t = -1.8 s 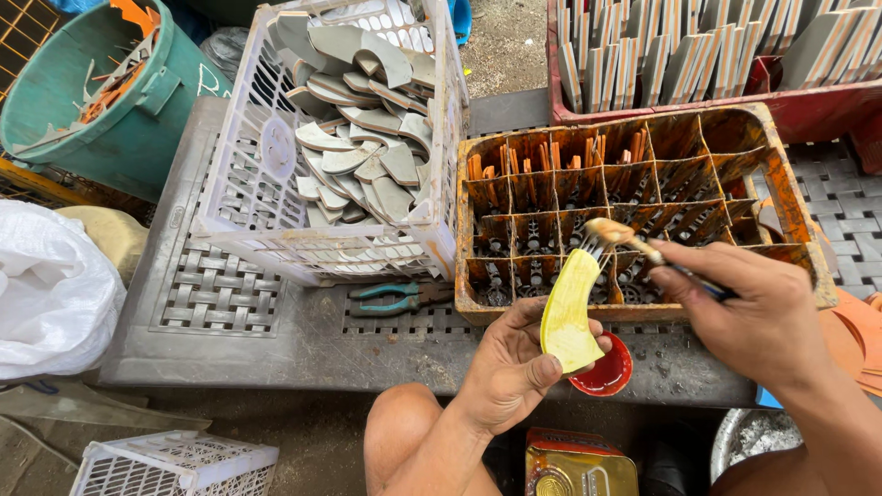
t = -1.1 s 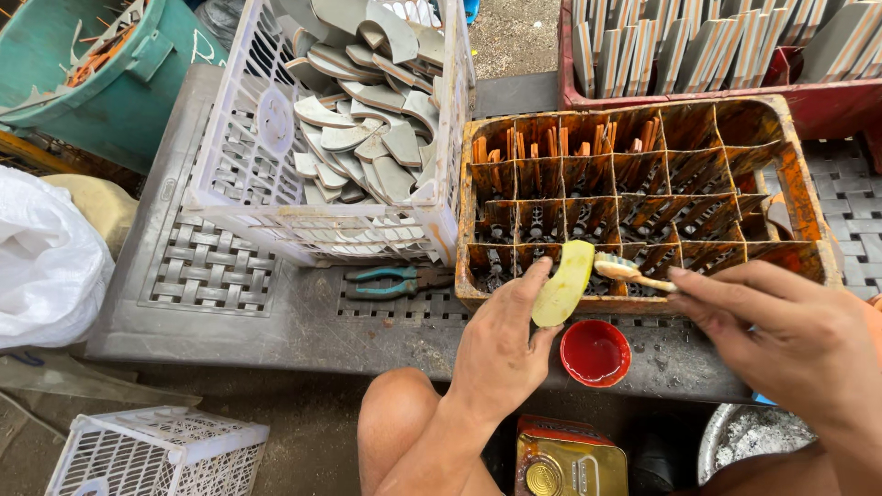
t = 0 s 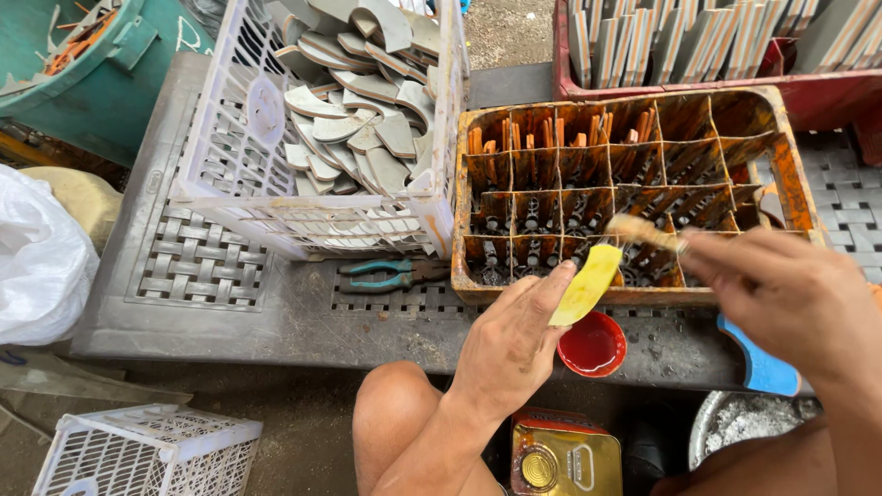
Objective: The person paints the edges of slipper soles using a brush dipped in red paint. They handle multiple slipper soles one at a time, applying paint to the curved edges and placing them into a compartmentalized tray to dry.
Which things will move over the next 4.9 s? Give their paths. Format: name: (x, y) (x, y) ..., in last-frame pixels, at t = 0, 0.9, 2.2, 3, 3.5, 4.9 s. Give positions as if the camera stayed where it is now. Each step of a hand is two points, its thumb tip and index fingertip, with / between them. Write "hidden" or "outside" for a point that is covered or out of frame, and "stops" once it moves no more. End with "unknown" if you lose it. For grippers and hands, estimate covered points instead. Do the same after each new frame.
yellow curved sole piece: (587, 284) (600, 302) (595, 325) (607, 330) (606, 336) (605, 294)
toothbrush with blue grip: (678, 245) (680, 352) (666, 289) (694, 273) (661, 301) (668, 287)
left hand: (562, 330)/(569, 264) (581, 349)/(550, 261) (578, 345)/(620, 335) (581, 351)/(625, 353) (592, 355)/(626, 348) (589, 335)/(576, 291)
right hand: (696, 273)/(693, 243) (640, 345)/(656, 323) (684, 306)/(680, 296) (699, 291)/(690, 264) (679, 314)/(664, 279) (675, 287)/(672, 263)

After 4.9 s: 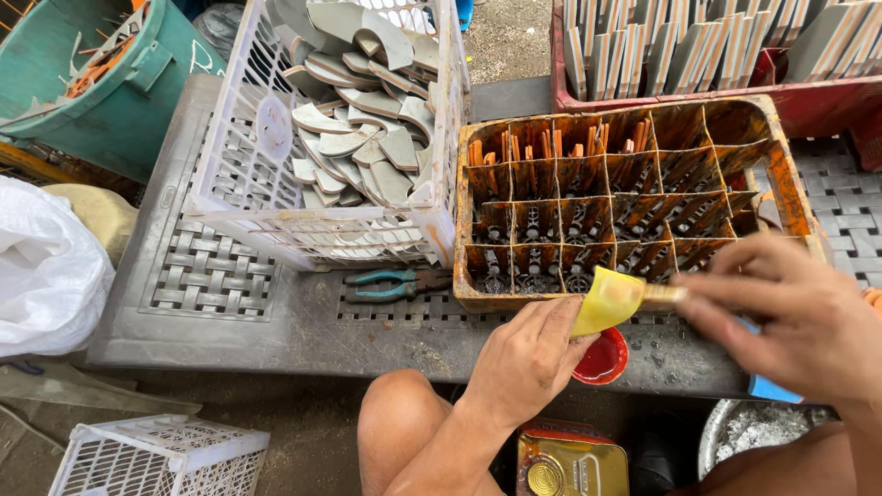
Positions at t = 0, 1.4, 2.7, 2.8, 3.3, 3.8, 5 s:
yellow curved sole piece: (606, 302) (569, 289) (545, 300) (547, 301) (694, 180) (681, 120) hidden
toothbrush with blue grip: (670, 293) (707, 249) (706, 326) (708, 327) outside (708, 74) (688, 85)
left hand: (591, 342)/(577, 298) (573, 325)/(573, 296) (551, 332)/(567, 286) (555, 332)/(572, 286) (620, 379)/(625, 308) (640, 379)/(652, 364) (651, 402)/(658, 381)
right hand: (677, 294)/(673, 270) (710, 268)/(716, 250) (600, 339)/(607, 302) (605, 337)/(613, 297) (736, 192)/(741, 154) (688, 127)/(690, 116) (683, 123)/(685, 115)

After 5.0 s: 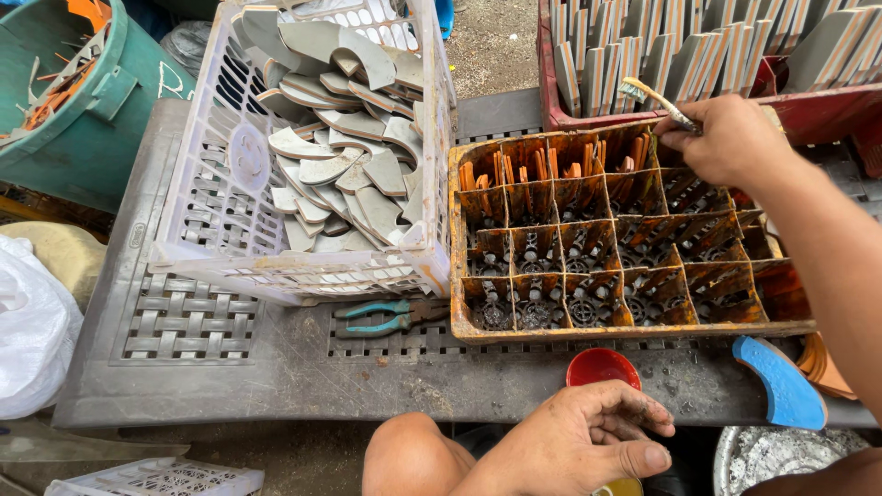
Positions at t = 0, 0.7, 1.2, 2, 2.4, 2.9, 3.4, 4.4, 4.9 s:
toothbrush with blue grip: (666, 106) (734, 353) (756, 370) (765, 364) (635, 350) (687, 332) (714, 323) (639, 394) (660, 377)
blue curved sole piece: (783, 382) (748, 362) (754, 388) (486, 399) (562, 397) (601, 369) (631, 372) (499, 329) (529, 334)
left hand: (660, 462)/(663, 431) (670, 494)/(659, 446) (661, 474)/(655, 442) (478, 408)/(468, 397) (594, 438)/(557, 410) (607, 390)/(581, 378) (641, 440)/(615, 396) (512, 392)/(488, 370) (534, 397)/(510, 370)
right hand: (663, 145)/(665, 136) (745, 380)/(776, 376) (759, 406)/(778, 400) (703, 398)/(694, 383) (590, 388)/(588, 372) (649, 349)/(615, 346) (657, 355)/(643, 302) (687, 426)/(656, 380) (708, 432)/(671, 384)

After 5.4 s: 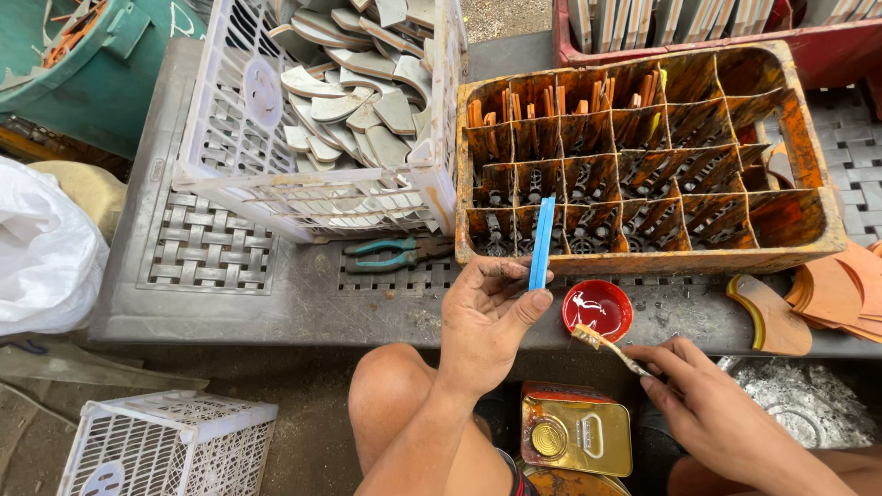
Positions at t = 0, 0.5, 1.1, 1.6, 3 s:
toothbrush with blue grip: (623, 358) (757, 323) (662, 218) (615, 281) (670, 232)
blue curved sole piece: (542, 244) (542, 241) (580, 257) (576, 252) (589, 258)
left hand: (544, 295)/(522, 277) (531, 277)/(526, 256) (550, 291)/(560, 256) (549, 289)/(559, 255) (590, 303)/(565, 249)
right hand: (640, 383)/(624, 344) (774, 323)/(738, 316) (667, 249)/(661, 222) (652, 282)/(641, 254) (695, 270)/(683, 241)

